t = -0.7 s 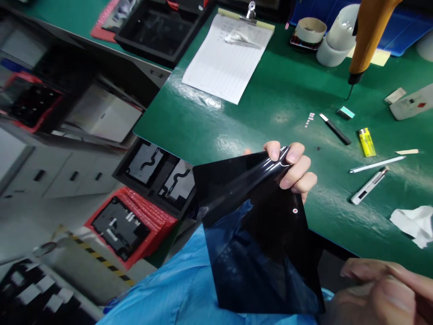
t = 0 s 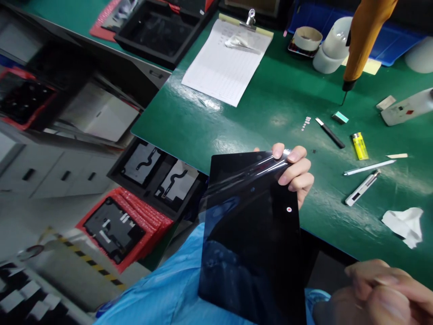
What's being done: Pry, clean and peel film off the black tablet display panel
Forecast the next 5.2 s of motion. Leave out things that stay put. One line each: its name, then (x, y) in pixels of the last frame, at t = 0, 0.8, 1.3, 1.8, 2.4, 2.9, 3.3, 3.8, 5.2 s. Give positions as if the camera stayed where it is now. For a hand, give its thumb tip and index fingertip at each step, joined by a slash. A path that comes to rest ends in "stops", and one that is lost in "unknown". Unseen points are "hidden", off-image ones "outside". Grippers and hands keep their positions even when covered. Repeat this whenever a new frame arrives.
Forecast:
black tablet display panel with clear film: hidden (250, 234) (251, 232) (251, 232) (256, 231) (250, 210) (239, 206) (230, 201) (228, 206)
thin white pry stick: hidden hidden (375, 286) (362, 293) hidden hidden hidden hidden (324, 187)

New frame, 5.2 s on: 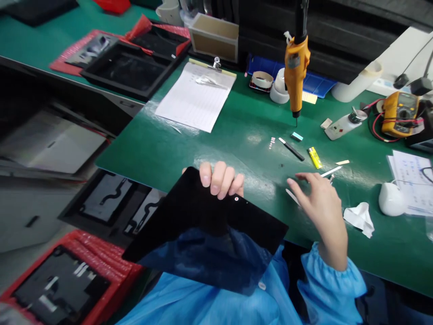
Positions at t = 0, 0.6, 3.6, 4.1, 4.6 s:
black tablet display panel with clear film: (206, 231) (217, 257) hidden hidden (201, 300)
black-handled scraper blade: (292, 149) (286, 156) (274, 240) (273, 238) (271, 234)
left hand: (195, 155)/(209, 189) (189, 171)/(212, 194) unknown
right hand: (288, 176)/(291, 177) (289, 158)/(289, 157) (255, 224)/(269, 245) (254, 223)/(270, 246) (254, 219)/(270, 242)

